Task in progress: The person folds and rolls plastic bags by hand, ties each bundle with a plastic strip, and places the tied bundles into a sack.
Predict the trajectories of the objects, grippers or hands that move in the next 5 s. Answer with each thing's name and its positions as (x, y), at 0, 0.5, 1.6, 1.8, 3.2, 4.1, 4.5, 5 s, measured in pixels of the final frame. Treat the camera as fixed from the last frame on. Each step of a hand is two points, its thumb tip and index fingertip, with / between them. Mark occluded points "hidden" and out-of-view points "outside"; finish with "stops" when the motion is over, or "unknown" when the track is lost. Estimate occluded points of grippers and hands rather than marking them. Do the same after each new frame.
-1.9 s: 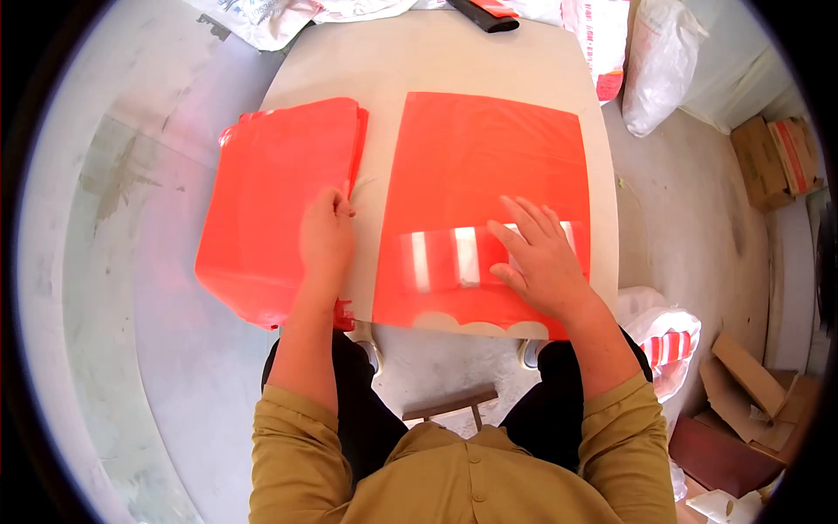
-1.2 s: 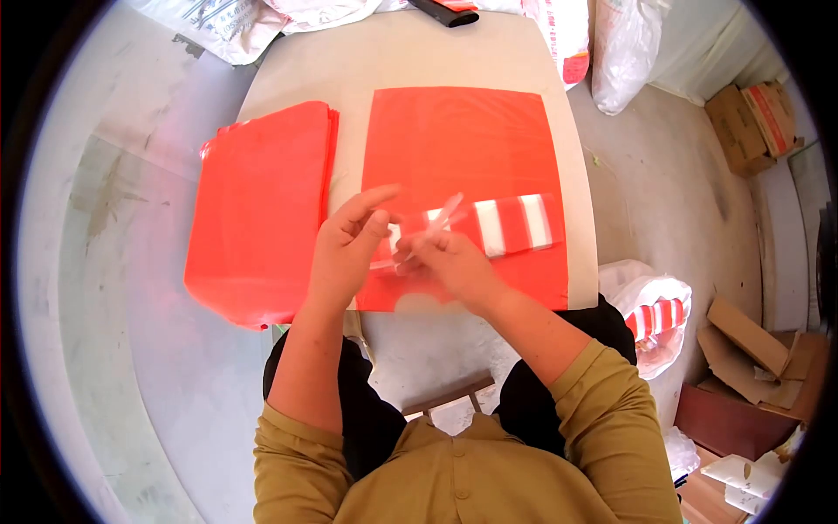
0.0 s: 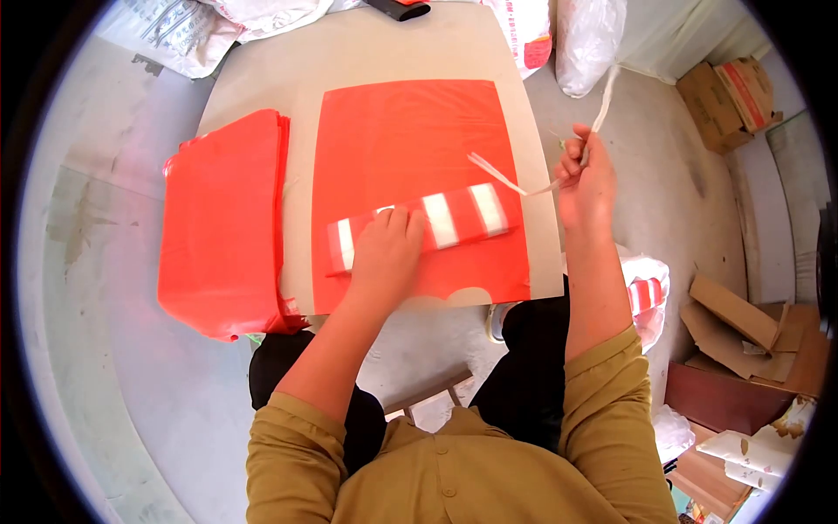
red and white striped folded plastic bag bundle: (419, 227) (428, 218) (396, 246) stops
thin white plastic tie strip: (574, 168) (505, 163) (375, 205) (366, 212) (387, 244) (386, 240) (381, 244) (375, 235)
left hand: (405, 244)/(412, 220) (396, 249)/(411, 226) (371, 247)/(366, 226) (361, 244)/(362, 231) (375, 247)/(375, 243) (363, 243)/(353, 254) (368, 249)/(363, 253) (378, 260)/(372, 273)
right hand: (591, 135)/(574, 129) (492, 177)/(486, 172) (399, 206)/(381, 217) (384, 234)/(372, 221) (394, 245)/(390, 242) (405, 236)/(415, 240) (385, 252)/(392, 254) (384, 254)/(384, 247)

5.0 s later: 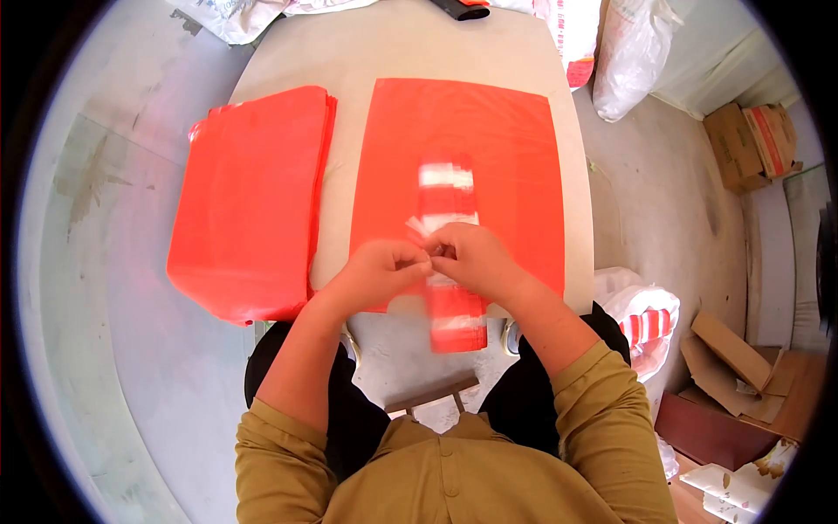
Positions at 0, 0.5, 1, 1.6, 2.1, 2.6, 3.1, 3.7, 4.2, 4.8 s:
red and white striped folded plastic bag bundle: (452, 252) (452, 252) (452, 252) (453, 253) (450, 255) (450, 256) (450, 256) (411, 251) (408, 259) (715, 291)
thin white plastic tie strip: (424, 237) (433, 243) (429, 240) (431, 238) (431, 244) (429, 247) (434, 254) (416, 267) (414, 272) (712, 290)
left hand: (426, 263)/(416, 276) (428, 254)/(430, 242) (427, 244)/(426, 248) (424, 249)/(422, 250) (422, 241)/(424, 247) (423, 241)/(427, 249) (397, 224)/(390, 214) (400, 229)/(416, 223) (333, 194)/(349, 179) (431, 272)/(432, 238)
right hand: (431, 258)/(430, 250) (434, 246)/(433, 247) (438, 249)/(425, 237) (439, 244)/(434, 241) (434, 242)/(432, 232) (439, 248)/(430, 244) (468, 235)/(473, 202) (439, 252)/(439, 220) (415, 280)/(408, 254) (716, 302)/(718, 289)

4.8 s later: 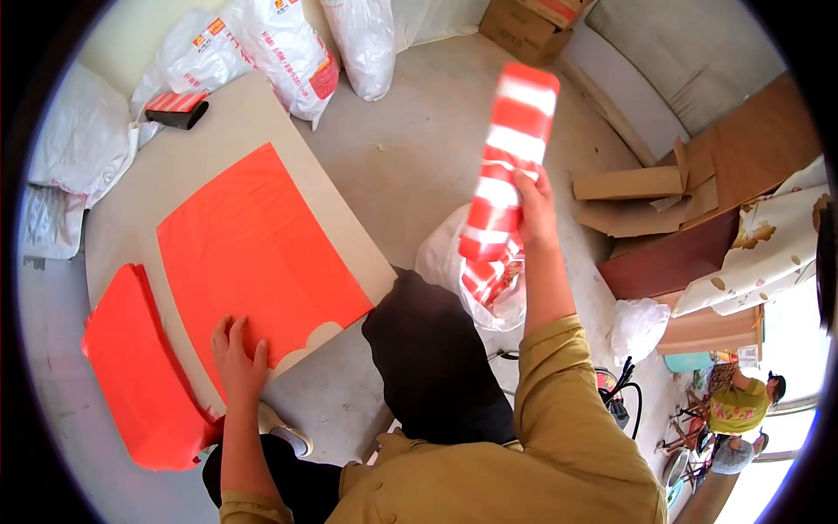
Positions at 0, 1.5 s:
red and white striped folded plastic bag bundle: (509, 162) (506, 237)
right hand: (516, 171)/(514, 158) (466, 268)/(478, 248)

